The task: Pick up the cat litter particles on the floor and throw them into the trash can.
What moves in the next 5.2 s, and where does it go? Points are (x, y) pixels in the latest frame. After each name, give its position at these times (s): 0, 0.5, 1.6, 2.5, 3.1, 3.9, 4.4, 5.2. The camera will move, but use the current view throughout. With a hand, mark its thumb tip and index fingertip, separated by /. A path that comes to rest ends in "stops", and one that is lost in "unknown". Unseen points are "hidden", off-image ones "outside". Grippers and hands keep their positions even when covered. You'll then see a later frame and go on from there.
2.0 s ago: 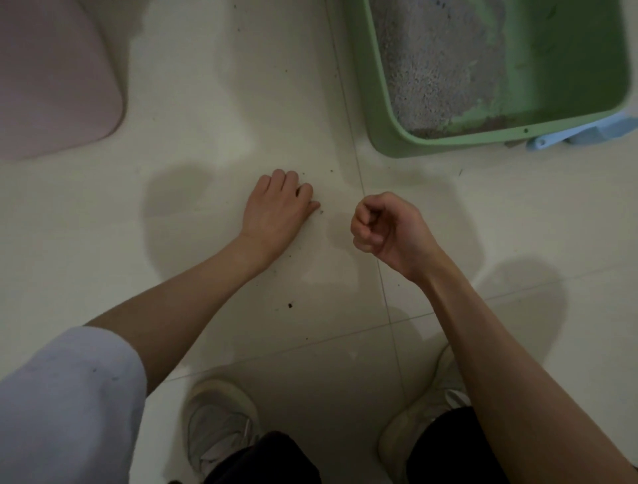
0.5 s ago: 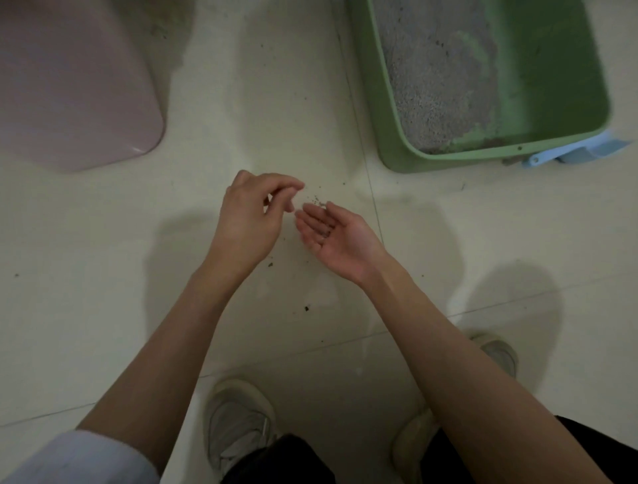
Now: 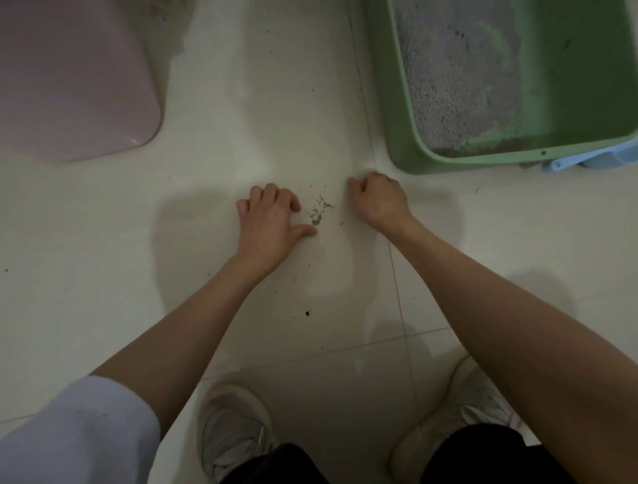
left hand: (316, 224)/(296, 204) (326, 214)/(321, 215) unknown
right hand: (353, 174)/(363, 190) (360, 197)/(357, 214) unknown

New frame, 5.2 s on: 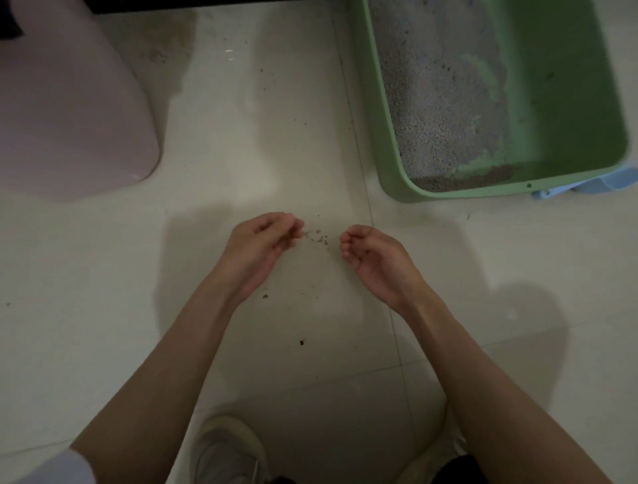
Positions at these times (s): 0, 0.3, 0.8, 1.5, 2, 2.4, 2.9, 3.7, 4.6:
left hand: (294, 221)/(300, 225) (288, 222)/(293, 233) (313, 236)/(301, 230) (259, 227)/(256, 222) (323, 228)/(313, 224) (318, 224)/(312, 224) (267, 241)/(264, 237) (258, 282)/(264, 276) (221, 306)/(223, 315)
right hand: (350, 246)/(348, 235) (323, 241)/(329, 237) (338, 231)/(334, 237) (317, 237)/(323, 235) (356, 234)/(357, 228) (332, 239)/(330, 235) (329, 238)/(324, 243) (354, 338)/(355, 336) (336, 248)/(340, 246)

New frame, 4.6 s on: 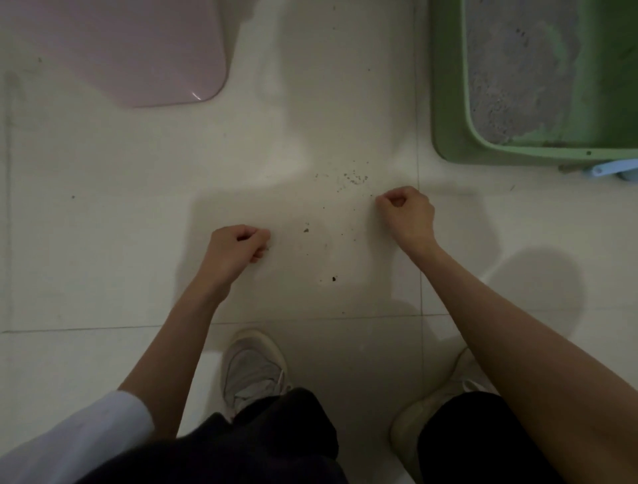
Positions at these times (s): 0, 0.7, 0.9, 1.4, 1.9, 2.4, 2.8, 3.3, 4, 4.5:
left hand: (266, 231)/(269, 237) (340, 187)/(334, 185) (355, 178)/(336, 167) (351, 169)/(344, 172) (352, 164)/(354, 163) (357, 173)/(346, 168) (364, 174)/(356, 175) (356, 172)/(356, 169) (344, 167)/(341, 176) (354, 171)/(346, 168)
right hand: (381, 196)/(383, 196) (391, 180)/(388, 174) (374, 173)/(370, 172) (365, 176)/(366, 178) (394, 167)/(399, 164) (396, 189)/(396, 193) (388, 193)/(387, 197) (453, 211)/(450, 206) (445, 265)/(462, 268) (434, 228)/(447, 234)

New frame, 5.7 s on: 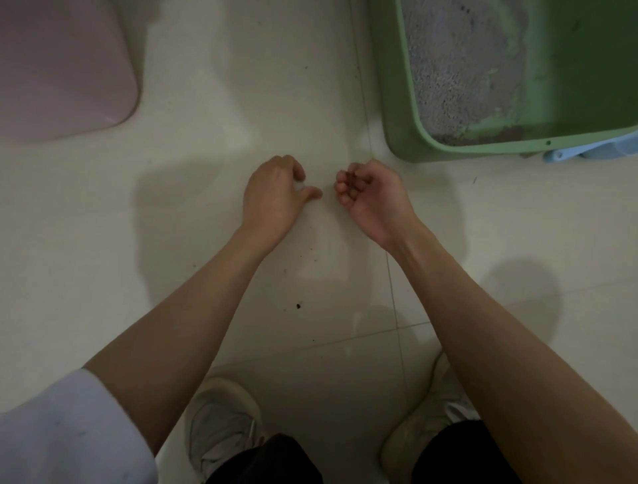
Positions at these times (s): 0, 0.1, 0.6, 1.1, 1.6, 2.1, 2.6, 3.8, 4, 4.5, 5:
gray cat litter particles: (296, 182) (296, 182) (296, 182) (296, 182) (296, 182) (296, 182) (308, 166) (299, 168) stops
left hand: (319, 186)/(300, 174) (320, 181)/(298, 171) (228, 162)/(232, 187) (255, 194)/(251, 197) (206, 172)/(211, 192) (208, 190)/(213, 209) (211, 190)/(214, 211) (215, 191)/(217, 212) (212, 193)/(214, 216) (311, 171)/(293, 158) (305, 159)/(293, 164)
right hand: (350, 175)/(350, 174) (356, 178)/(351, 179) (328, 175)/(327, 192) (333, 214)/(323, 224) (304, 206)/(278, 215) (274, 202)/(246, 197) (311, 168)/(307, 188) (325, 134)/(339, 154) (342, 122)/(372, 157) (365, 171)/(380, 192) (365, 179)/(378, 197)

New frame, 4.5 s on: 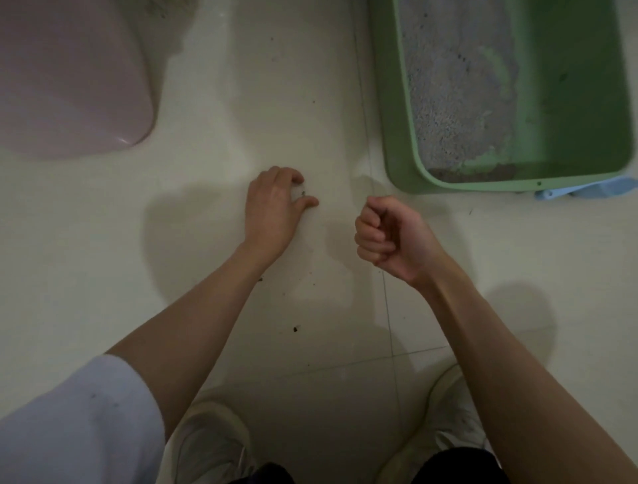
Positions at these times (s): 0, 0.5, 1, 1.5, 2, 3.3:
left hand: (314, 197)/(297, 184) (309, 186)/(297, 190) (219, 204)/(221, 203) (209, 213)/(209, 209) (177, 190)/(189, 201) unknown
right hand: (367, 203)/(382, 224) (367, 209)/(379, 228) (308, 188)/(310, 194) (303, 187)/(305, 201) (279, 137)/(282, 135) unknown

